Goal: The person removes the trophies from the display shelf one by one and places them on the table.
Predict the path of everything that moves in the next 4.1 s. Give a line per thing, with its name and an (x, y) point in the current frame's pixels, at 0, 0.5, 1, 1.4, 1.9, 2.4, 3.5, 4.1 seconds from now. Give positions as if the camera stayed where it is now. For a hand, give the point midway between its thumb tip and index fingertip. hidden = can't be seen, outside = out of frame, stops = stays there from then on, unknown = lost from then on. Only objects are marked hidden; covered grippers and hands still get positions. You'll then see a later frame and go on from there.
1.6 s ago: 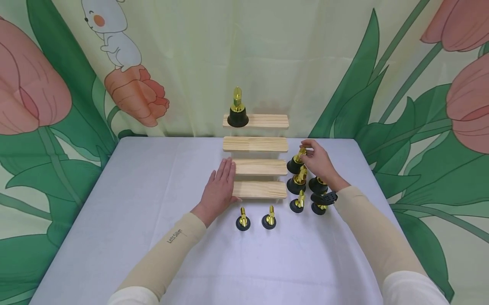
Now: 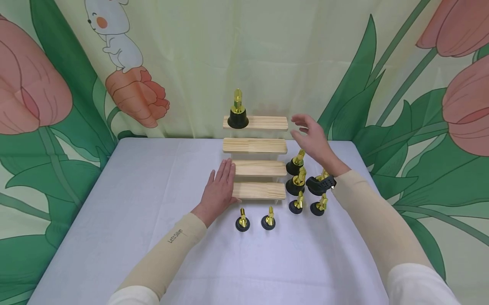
large gold trophy with black base: (238, 114) (238, 114) (238, 114) (238, 114) (238, 114) (238, 113) (245, 113) (255, 113)
right hand: (294, 123) (280, 114) (264, 106) (253, 101) (243, 95) (237, 93) (245, 92) (257, 91)

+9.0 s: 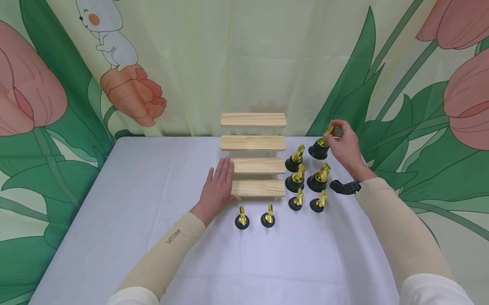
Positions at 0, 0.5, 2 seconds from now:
large gold trophy with black base: (321, 147) (319, 152) (316, 160)
right hand: (332, 127) (329, 134) (324, 146)

